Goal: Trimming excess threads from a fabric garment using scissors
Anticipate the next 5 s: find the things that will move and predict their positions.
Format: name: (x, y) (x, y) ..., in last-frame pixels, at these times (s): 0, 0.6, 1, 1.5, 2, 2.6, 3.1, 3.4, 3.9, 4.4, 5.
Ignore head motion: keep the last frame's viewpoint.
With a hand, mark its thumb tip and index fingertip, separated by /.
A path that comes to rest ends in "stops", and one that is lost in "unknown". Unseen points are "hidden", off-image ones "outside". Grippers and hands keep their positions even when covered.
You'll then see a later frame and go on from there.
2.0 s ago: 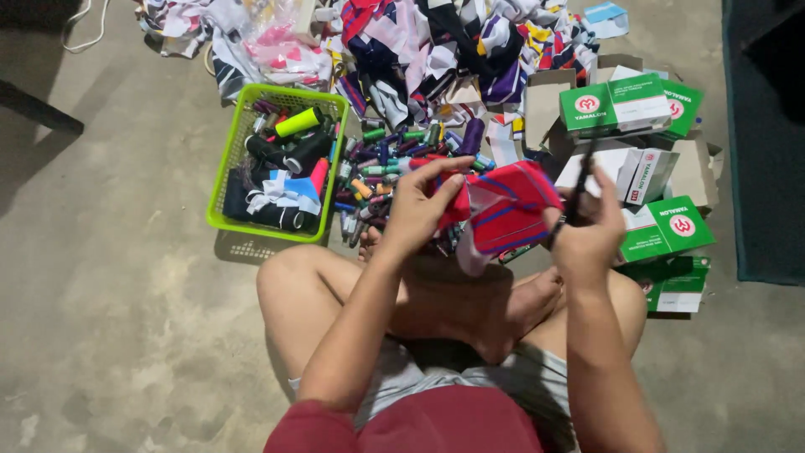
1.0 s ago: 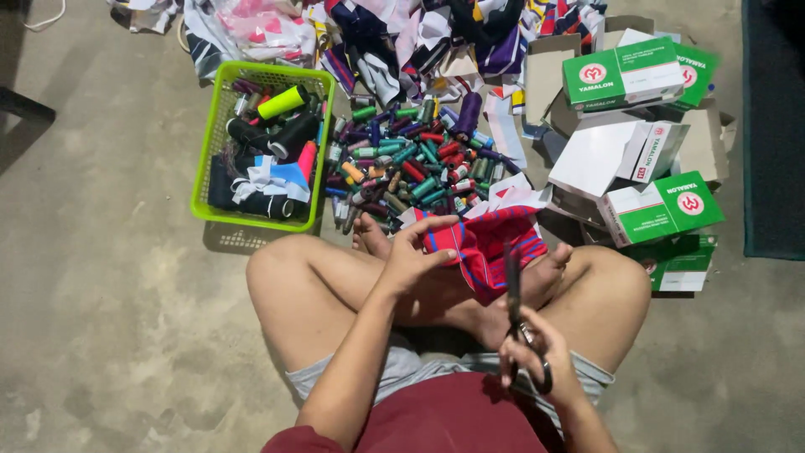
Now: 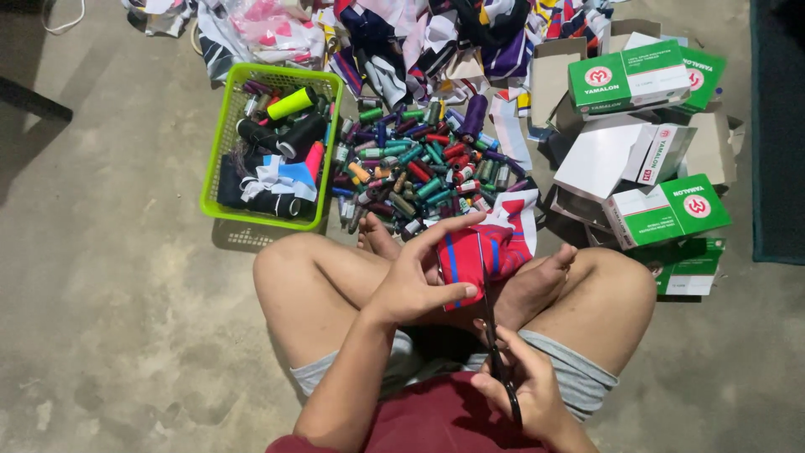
black scissors: (492, 337) (495, 346) (493, 346) (492, 345) (493, 341) (493, 344) (493, 343) (509, 342) (507, 242) (644, 207) (592, 258)
red striped fabric piece: (484, 252) (480, 265) (476, 266) (474, 269) (473, 268) (473, 271) (472, 271) (472, 260) (468, 273) (525, 180) (489, 233)
left hand: (478, 290)/(479, 217) (483, 304)/(486, 228) (481, 306)/(481, 228) (480, 308)/(483, 236) (478, 309)/(483, 234) (480, 315)/(485, 236) (481, 315)/(487, 237) (469, 298)/(469, 224) (457, 247)/(471, 234) (445, 232)/(467, 206) (445, 242)/(447, 216)
right hand: (473, 381)/(484, 326) (476, 391)/(485, 331) (474, 393)/(481, 327) (469, 387)/(479, 328) (470, 388)/(489, 330) (470, 388)/(491, 331) (469, 384)/(489, 330) (483, 374)/(503, 323) (502, 261)/(517, 225) (574, 243)/(630, 191) (567, 291)/(588, 257)

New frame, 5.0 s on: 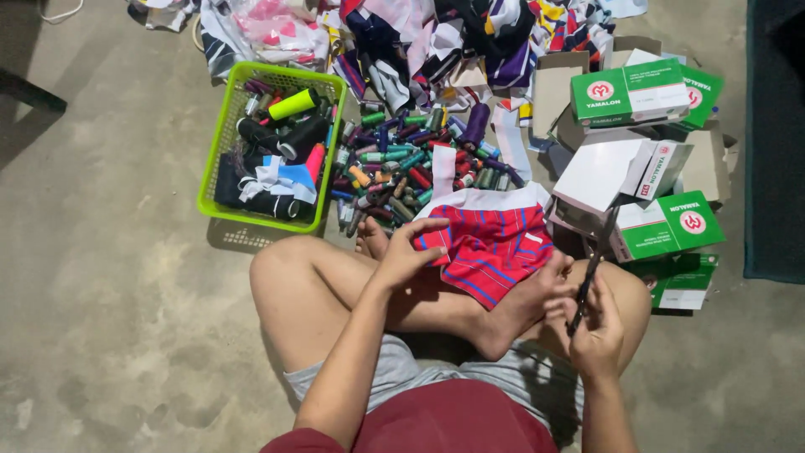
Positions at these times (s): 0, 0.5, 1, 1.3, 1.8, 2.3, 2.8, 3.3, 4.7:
black scissors: (592, 269) (478, 320) (487, 324) (488, 334) (489, 338) (491, 343) (490, 344) (490, 345) (498, 342)
red striped fabric piece: (491, 242) (489, 237) (489, 242) (484, 255) (483, 258) (482, 261) (481, 261) (479, 261) (484, 268)
left hand: (446, 250)/(449, 223) (452, 252)/(451, 211) (466, 271)/(468, 218) (474, 292)/(476, 227) (478, 301)/(481, 232) (480, 306)/(484, 236) (480, 306)/(485, 235) (474, 277)/(484, 240) (480, 305)/(490, 232)
right hand: (567, 301)/(588, 268) (496, 356)/(474, 316) (497, 369)/(485, 316) (493, 393)/(491, 325) (497, 402)/(492, 330) (493, 405)/(492, 333) (488, 401)/(491, 332) (494, 408)/(491, 336) (503, 406)/(504, 332)

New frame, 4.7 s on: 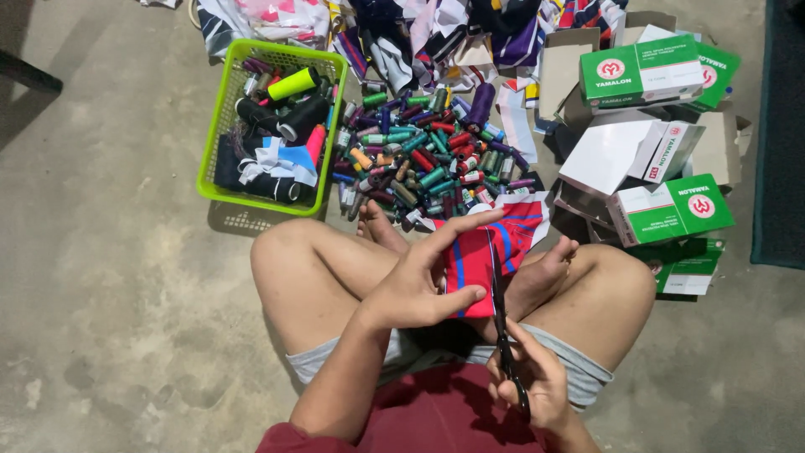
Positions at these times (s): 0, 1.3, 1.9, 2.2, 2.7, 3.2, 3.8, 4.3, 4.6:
black scissors: (501, 327) (519, 332) (536, 224) (713, 262) (704, 286) (598, 309) (493, 321) stops
red striped fabric piece: (488, 252) (480, 238) (480, 238) (525, 282) (521, 247) (500, 255) (480, 235) (485, 242) (484, 248)
left hand: (483, 289)/(495, 215) (466, 261)/(463, 198) (449, 226)/(470, 214) (457, 292)/(499, 271) (478, 247)/(493, 212) (467, 235)/(478, 202) (474, 248)/(476, 196) (481, 270)/(481, 206) (482, 276)/(486, 211)
right hand: (504, 390)/(507, 317) (506, 369)/(519, 309) (522, 248)/(543, 205) (641, 339)/(689, 257) (630, 313)/(677, 264) (572, 346)/(596, 293) (506, 378)/(490, 316) (483, 371)/(484, 305) (478, 374)/(485, 302)

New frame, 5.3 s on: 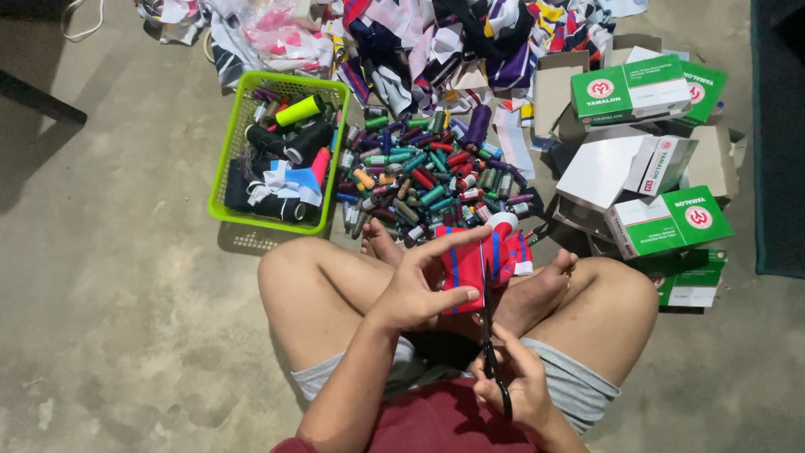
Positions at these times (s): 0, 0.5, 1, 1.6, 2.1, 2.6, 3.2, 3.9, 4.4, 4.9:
black scissors: (488, 335) (489, 333) (489, 333) (538, 303) (582, 208) (588, 250) (508, 332) (495, 329) stops
red striped fabric piece: (479, 262) (480, 264) (479, 264) (479, 262) (508, 222) (522, 254) (505, 254) (498, 257) stops
left hand: (479, 292)/(484, 230) (483, 296)/(488, 233) (484, 298)/(490, 235) (475, 293)/(484, 247) (452, 213)/(473, 188) (466, 265)/(477, 241) (480, 258)/(479, 222) (482, 276)/(482, 222) (487, 286)/(487, 227) (487, 292)/(488, 231)
right hand: (476, 387)/(488, 322) (478, 383)/(489, 322) (476, 380)/(491, 322) (494, 318)/(540, 284) (559, 221)/(599, 179) (569, 283)/(594, 237) (498, 376)/(509, 324) (479, 368)/(492, 316) (474, 364)/(490, 314) (472, 362)/(488, 315)

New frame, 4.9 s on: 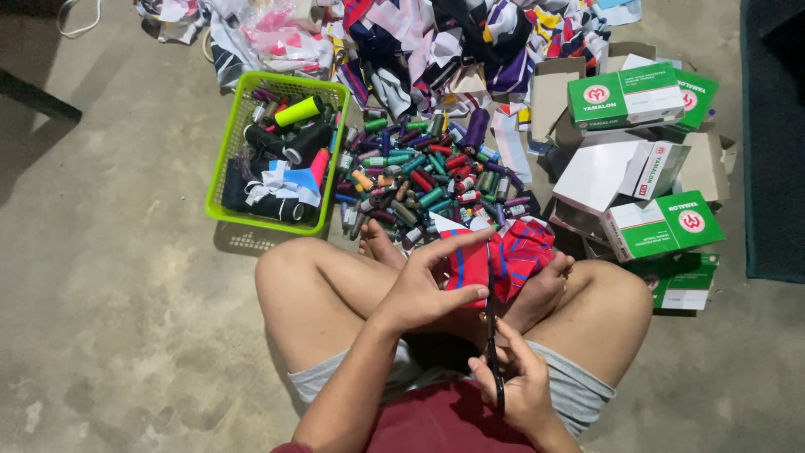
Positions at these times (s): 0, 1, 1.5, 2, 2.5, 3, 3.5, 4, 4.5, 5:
black scissors: (491, 330) (509, 260) (585, 245) (533, 325) (488, 332) (488, 329) (487, 341) (486, 340) (487, 340) (529, 301)
red striped fabric piece: (497, 260) (492, 273) (502, 234) (491, 255) stops
left hand: (490, 291)/(490, 231) (477, 283)/(492, 262) (465, 251)/(473, 218) (461, 267)/(459, 233) (467, 272)/(467, 228) (477, 289)/(482, 237) (476, 298)/(485, 244) (476, 302)/(488, 246) (478, 302)/(489, 244) (475, 286)/(484, 247)
right hand: (472, 362)/(488, 315) (490, 279)/(526, 243) (555, 271)/(598, 228) (520, 346)/(535, 305) (496, 374)/(489, 324) (486, 377)/(487, 319) (480, 387)/(487, 326) (476, 384)/(488, 326) (476, 382)/(491, 326) (498, 325)/(534, 290)

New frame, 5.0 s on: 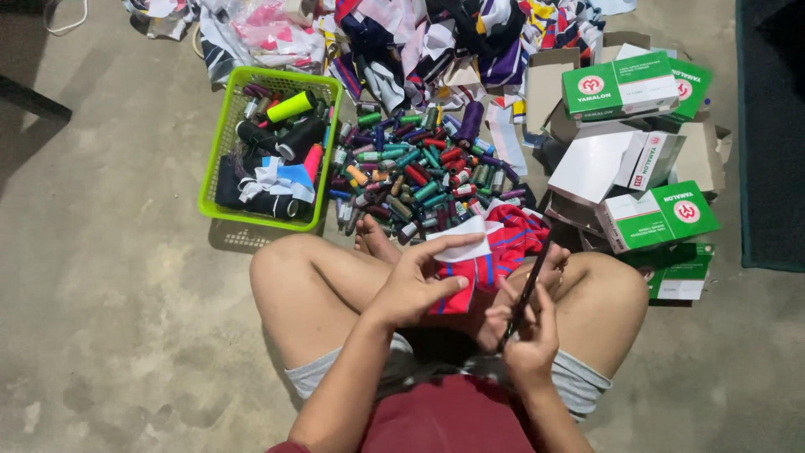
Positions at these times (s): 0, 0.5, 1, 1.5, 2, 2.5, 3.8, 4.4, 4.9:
black scissors: (525, 293) (637, 197) (568, 275) (491, 318) (492, 322) (489, 319) (490, 318) (480, 320) (482, 322)
red striped fabric piece: (487, 252) (513, 213) (494, 238) (492, 228) (489, 238) stops
left hand: (469, 278)/(478, 239) (465, 224)/(479, 200) (464, 251)/(469, 218) (463, 249)/(471, 204) (471, 269)/(481, 219) (470, 272)/(483, 219) (470, 283)/(487, 226) (464, 271)/(474, 223) (475, 289)/(463, 193)
right hand: (494, 318)/(530, 282) (569, 236)/(630, 201) (535, 299)/(574, 265) (501, 379)/(493, 316) (486, 373)/(493, 309) (481, 366)/(491, 305) (477, 366)/(493, 308) (474, 369)/(482, 309) (476, 373)/(480, 304)

